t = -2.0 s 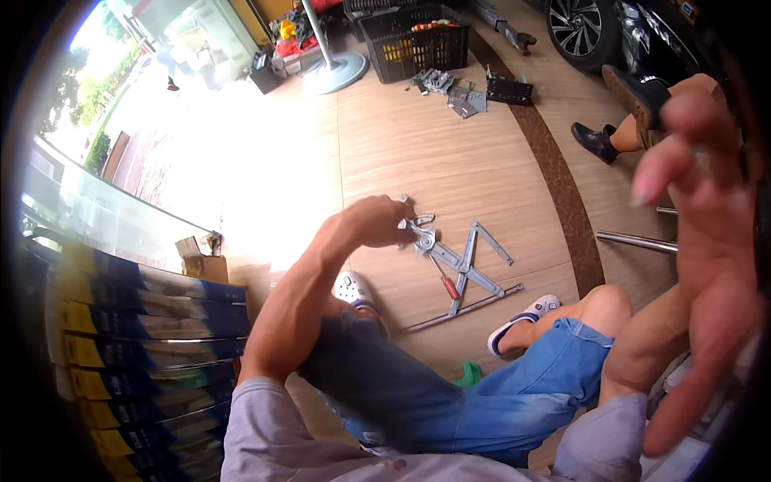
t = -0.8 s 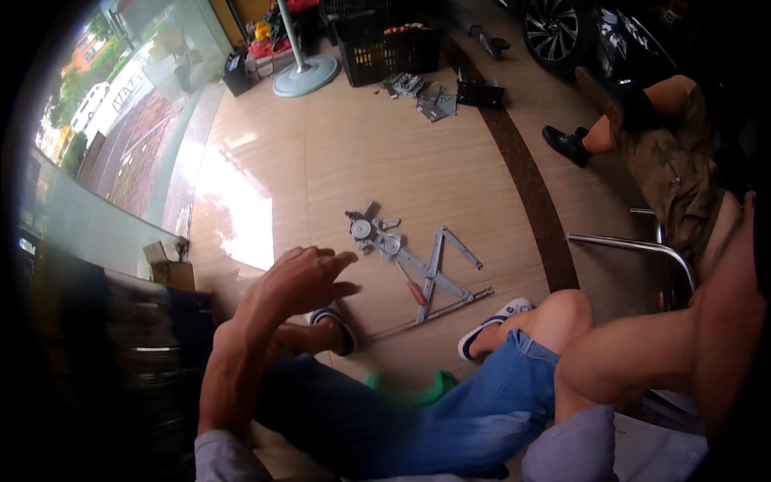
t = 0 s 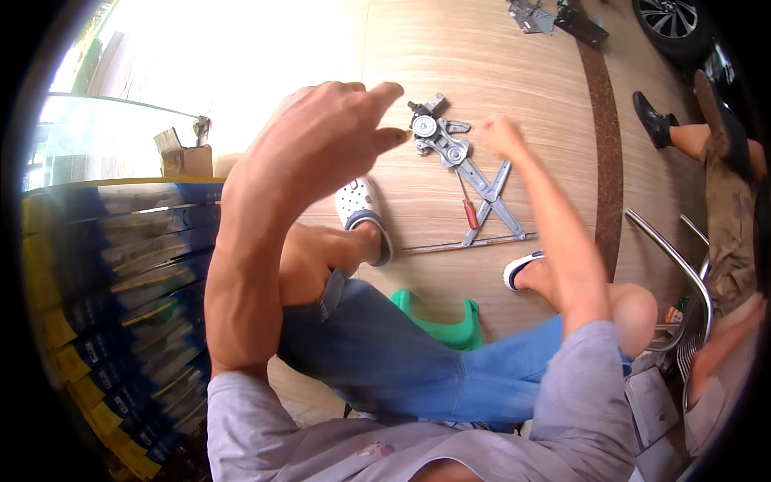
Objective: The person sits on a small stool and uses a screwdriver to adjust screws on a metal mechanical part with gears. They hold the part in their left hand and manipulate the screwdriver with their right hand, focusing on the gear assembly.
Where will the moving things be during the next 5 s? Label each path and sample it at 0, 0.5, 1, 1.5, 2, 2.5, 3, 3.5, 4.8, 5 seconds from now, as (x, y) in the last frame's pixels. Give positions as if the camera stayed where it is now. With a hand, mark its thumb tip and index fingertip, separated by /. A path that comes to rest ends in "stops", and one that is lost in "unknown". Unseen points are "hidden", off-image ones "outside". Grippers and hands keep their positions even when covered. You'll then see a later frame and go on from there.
metal window regulator with motor and gear: (467, 171) (467, 171) (464, 167) (468, 175) (523, 94) (556, 165) (523, 178) (501, 228) (504, 249) (499, 233)
red-handled screwdriver: (467, 202) (454, 187) hidden hidden hidden hidden hidden (646, 204) (682, 202) (681, 199)
left hand: (396, 131)/(385, 97) (385, 143)/(381, 99) (385, 145)/(382, 103) (391, 119)/(376, 84) outside outside/(460, 2) outside/(432, 44) (439, 3)/(445, 86) (483, 89)/(449, 145) (477, 64)/(472, 128)
right hand: (475, 131)/(483, 131) (458, 203)/(464, 184) (465, 182)/(480, 160) (475, 192)/(483, 184) (532, 122)/(550, 99) (545, 171)/(568, 144) (518, 196)/(532, 173) (635, 150)/(630, 146) (704, 163)/(697, 136) (708, 166)/(705, 143)

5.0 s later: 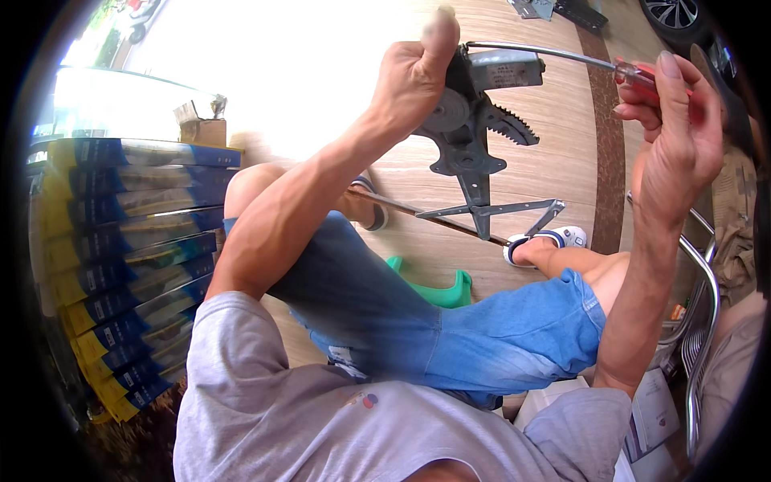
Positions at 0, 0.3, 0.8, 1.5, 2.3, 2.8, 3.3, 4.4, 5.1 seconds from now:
metal window regulator with motor and gear: (469, 159) (471, 130) (469, 108) (489, 77) (460, 113) (464, 128) (481, 90) (465, 108) (468, 114)
red-handled screwdriver: (617, 69) (663, 73) (577, 173) (521, 192) (538, 203) (565, 102) (622, 92) (544, 101) (548, 105)
left hand: (442, 18)/(448, 78) outside/(437, 36) (524, 39)/(496, 60) (458, 24)/(485, 63) (412, 87)/(442, 99) (385, 87)/(419, 113) (340, 43)/(408, 75) (368, 74)/(420, 102) (379, 76)/(434, 102)
right hand: (664, 67)/(663, 57) (709, 86)/(700, 73) (574, 59)/(538, 83) (492, 89)/(495, 119) (419, 164)/(437, 157) (594, 34)/(574, 35) (704, 85)/(664, 53) (635, 62)/(587, 52) (643, 65)/(595, 52)

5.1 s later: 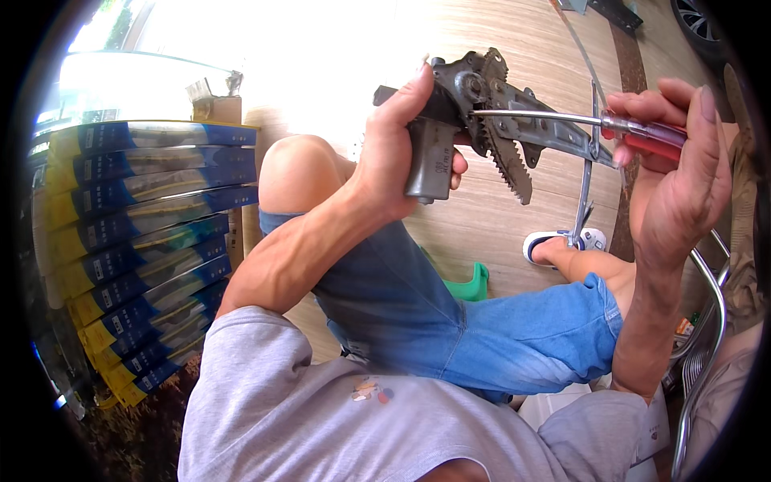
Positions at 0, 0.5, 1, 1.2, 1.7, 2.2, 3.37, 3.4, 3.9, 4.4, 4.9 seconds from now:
metal window regulator with motor and gear: (512, 114) (512, 113) (509, 116) (506, 116) (507, 112) (505, 110) (499, 112) (500, 112) (501, 112) (503, 125) (482, 137)
red-handled screwdriver: (604, 122) (604, 128) (601, 134) (599, 134) (610, 119) (609, 117) (607, 115) (608, 115) (610, 118) (594, 132) (567, 131)
left hand: (418, 62)/(474, 96) (422, 63)/(473, 97) (428, 67)/(474, 101) (426, 68)/(470, 103) (421, 66)/(469, 99) (419, 64)/(472, 97) (419, 61)/(470, 106) (419, 61)/(469, 106) (424, 59)/(472, 106) (436, 71)/(468, 104) (399, 78)/(419, 113)
right hand: (706, 104)/(656, 73) (709, 111)/(660, 78) (687, 124)/(652, 79) (681, 126)/(649, 81) (668, 92)/(643, 72) (665, 89)/(642, 73) (668, 89)/(643, 69) (669, 88)/(643, 69) (671, 93)/(645, 71) (649, 101)/(624, 106) (581, 108)/(566, 139)

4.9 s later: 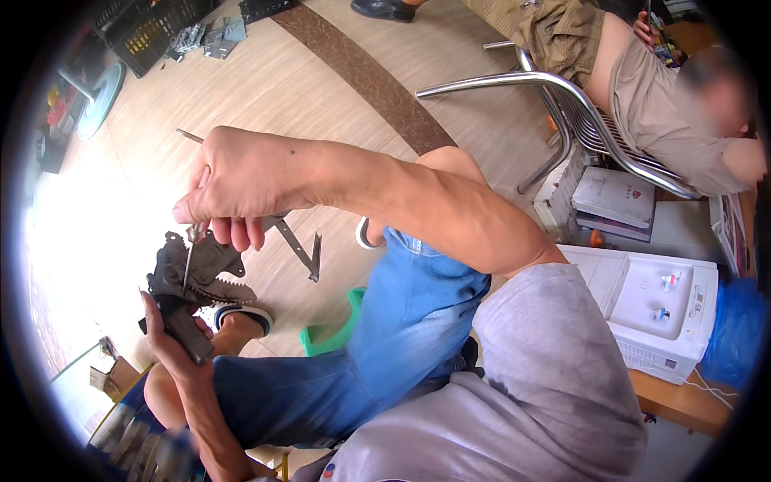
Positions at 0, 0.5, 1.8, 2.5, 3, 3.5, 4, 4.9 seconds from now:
metal window regulator with motor and gear: (214, 255) (200, 254) (207, 246) (187, 254) (187, 255) (185, 262) (179, 271) (179, 278)
red-handled screwdriver: (193, 234) (197, 223) (194, 213) (204, 212) (183, 221) (202, 206) (193, 205) (201, 201)
left hand: (141, 291)/(173, 290) (133, 298)/(162, 292) (140, 273)/(167, 255) (132, 280)/(175, 257) (133, 278)/(177, 257) (129, 283)/(172, 258) (124, 292)/(169, 275) (127, 293)/(170, 280)
right hand: (178, 216)/(205, 230) (190, 234)/(183, 225) (176, 173)/(163, 166) (192, 156)/(173, 130) (174, 161)/(157, 146) (184, 145)/(176, 134) (183, 144)/(157, 121) (184, 151)/(165, 125)

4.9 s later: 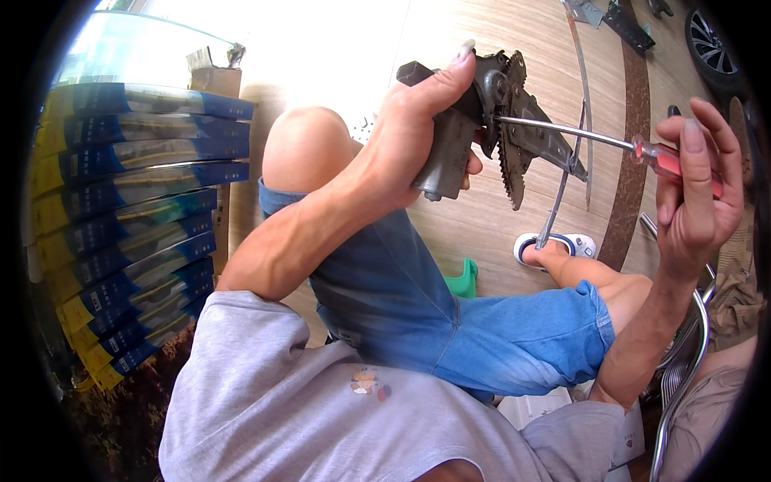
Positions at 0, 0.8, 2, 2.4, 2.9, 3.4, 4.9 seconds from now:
red-handled screwdriver: (635, 147) (639, 142) (639, 144) (637, 142) (646, 136) (627, 98) (625, 101)
left hand: (467, 50)/(491, 103) (471, 49)/(495, 104) (472, 50)/(496, 104) (460, 51)/(494, 99) (454, 49)/(491, 98) (442, 36)/(495, 102) (452, 47)/(494, 114)
right hand: (692, 145)/(685, 102) (699, 134)/(688, 97) (708, 155)/(706, 102) (694, 148)/(695, 101) (698, 145)/(695, 97) (694, 132)/(693, 80) (692, 126)/(684, 80)

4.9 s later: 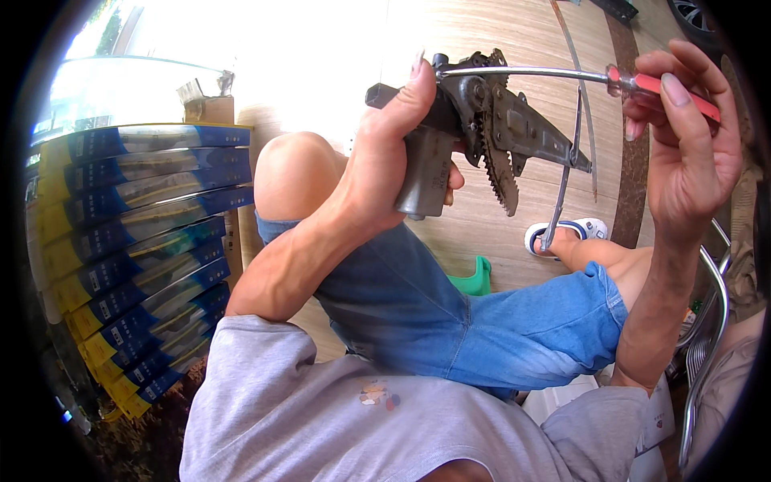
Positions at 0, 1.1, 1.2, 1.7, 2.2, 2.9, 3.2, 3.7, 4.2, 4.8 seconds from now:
metal window regulator with motor and gear: (508, 120) (506, 142) (507, 140) (510, 138) (511, 139) (508, 135) (508, 133) (504, 130) stops
red-handled screwdriver: (608, 78) (612, 101) (613, 101) (614, 100) (614, 105) (611, 92) (612, 95) (609, 89) (603, 90) (624, 75)
left hand: (417, 54)/(474, 113) (439, 75)/(471, 137) (441, 76)/(474, 136) (437, 74)/(476, 128) (437, 71)/(477, 130) (426, 68)/(474, 126) (419, 69)/(470, 127) (415, 68)/(467, 126) (405, 65)/(465, 122) (388, 68)/(456, 109)
right hand: (683, 95)/(667, 45) (682, 89)/(648, 68) (695, 97)/(661, 56) (713, 116)/(682, 52) (689, 100)/(671, 47) (693, 104)/(680, 49) (690, 102)/(678, 43) (684, 100)/(672, 40) (675, 91)/(665, 33) (690, 93)/(678, 49)

